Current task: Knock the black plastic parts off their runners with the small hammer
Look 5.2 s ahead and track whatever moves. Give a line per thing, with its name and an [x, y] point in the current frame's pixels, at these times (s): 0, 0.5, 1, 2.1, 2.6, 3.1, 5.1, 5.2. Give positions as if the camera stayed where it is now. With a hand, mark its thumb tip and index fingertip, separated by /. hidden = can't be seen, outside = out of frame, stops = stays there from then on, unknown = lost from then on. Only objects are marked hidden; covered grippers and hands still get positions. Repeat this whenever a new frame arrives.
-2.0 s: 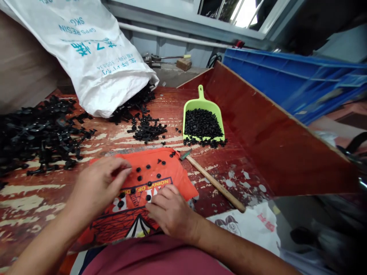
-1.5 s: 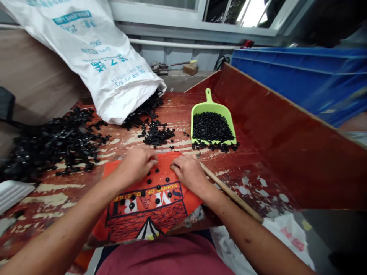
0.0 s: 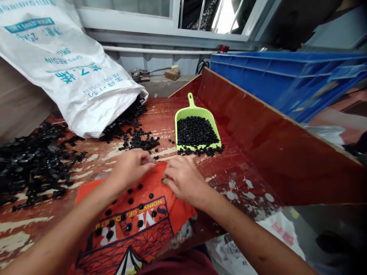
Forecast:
left hand: [152, 167]/[151, 169] [134, 178]/[133, 182] [153, 146]/[154, 149] [135, 151]/[135, 153] [139, 156]/[142, 159] [124, 166]/[120, 165] [157, 155]/[159, 159] [156, 153]/[159, 158]
right hand: [166, 177]/[168, 178] [159, 162]/[155, 162] unknown

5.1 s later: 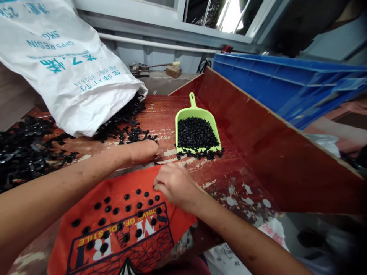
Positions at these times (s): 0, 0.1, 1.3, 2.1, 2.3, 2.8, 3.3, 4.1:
black plastic runner with parts: hidden hidden hidden hidden hidden hidden [112, 156] outside
left hand: [157, 158]/[159, 162] [156, 156]/[159, 161] [155, 159]/[156, 162] [127, 168]/[131, 173] [118, 189]/[120, 197] [129, 148]/[126, 146] [119, 159]/[122, 151] outside
right hand: [159, 182]/[161, 185] [155, 186]/[158, 191] [190, 174]/[185, 173] [157, 181]/[158, 184] [131, 198]/[136, 201] [138, 199]/[131, 193] [160, 194]/[150, 191] [202, 195]/[202, 191]

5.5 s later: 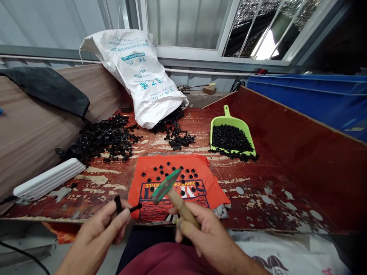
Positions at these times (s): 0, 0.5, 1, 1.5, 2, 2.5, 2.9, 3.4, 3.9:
small wooden-handled hammer: [185, 212] [203, 208] [198, 210] [196, 205] [192, 204] [190, 197] [171, 195] [171, 189] [178, 190]
black plastic runner with parts: [124, 208] [128, 194] [138, 191] [141, 186] [141, 186] [141, 185] stops
left hand: [133, 210]/[135, 215] [145, 182]/[136, 193] [151, 184]/[140, 196] [153, 183]/[142, 194] [152, 183]/[142, 194] [153, 183]/[143, 190] [154, 184]/[143, 192] [154, 184]/[143, 191] [150, 181]/[139, 193]
right hand: [175, 220]/[170, 217] [202, 214]/[196, 220] [199, 215]/[190, 214] [199, 209]/[185, 200] [195, 209]/[183, 200] [195, 203]/[181, 190] [178, 204]/[169, 183] [178, 201]/[170, 179] [184, 199]/[176, 177]

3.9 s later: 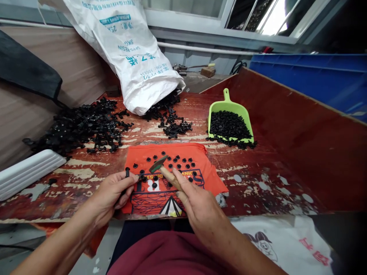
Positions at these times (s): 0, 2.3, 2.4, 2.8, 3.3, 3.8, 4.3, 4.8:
small wooden-handled hammer: [175, 183] [196, 193] [197, 196] [198, 195] [196, 194] [196, 195] stops
black plastic runner with parts: [130, 176] [148, 192] [146, 189] [146, 185] [144, 187] [142, 188] stops
left hand: [142, 174]/[130, 188] [149, 188]/[144, 195] [147, 189]/[143, 191] [151, 182]/[143, 193] [153, 182]/[144, 193] [150, 182]/[141, 193] stops
right hand: [181, 193]/[172, 169] [201, 200]/[189, 178] [201, 203]/[189, 180] [203, 201]/[189, 180] [203, 201]/[188, 181] stops

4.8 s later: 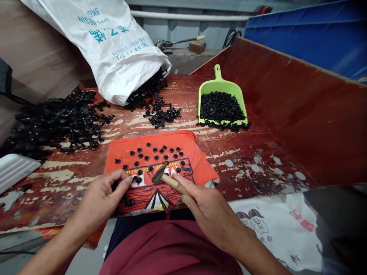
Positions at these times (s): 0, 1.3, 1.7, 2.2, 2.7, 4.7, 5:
small wooden-handled hammer: [179, 188] [160, 182] [162, 180] [156, 181] [174, 180] [169, 182] [168, 181]
black plastic runner with parts: [124, 187] [124, 186] [122, 188] [123, 187] [121, 184] hidden [104, 168]
right hand: [186, 194]/[173, 173] [171, 191]/[158, 168] [171, 191]/[158, 167] [170, 190]/[157, 165] [181, 190]/[169, 166] [180, 189]/[163, 170] [179, 189]/[161, 171]

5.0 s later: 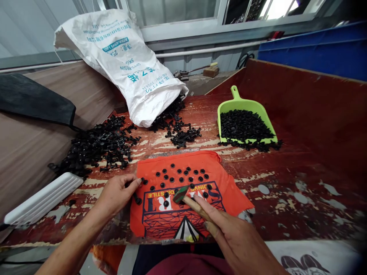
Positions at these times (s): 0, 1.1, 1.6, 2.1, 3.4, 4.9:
small wooden-handled hammer: [198, 209] [180, 198] [180, 194] [161, 187] [159, 174] [197, 196]
black plastic runner with parts: [135, 188] [136, 189] [136, 188] [135, 188] [135, 191] [121, 194]
left hand: [142, 180]/[139, 190] [141, 180]/[140, 189] [141, 182]/[139, 189] [141, 181]/[141, 189] [141, 181]/[141, 191] [128, 193]/[122, 184]
right hand: [211, 219]/[191, 196] [193, 208]/[175, 185] [191, 203]/[173, 182] [175, 198]/[156, 173] [164, 184]/[154, 159] [202, 202]/[187, 181]

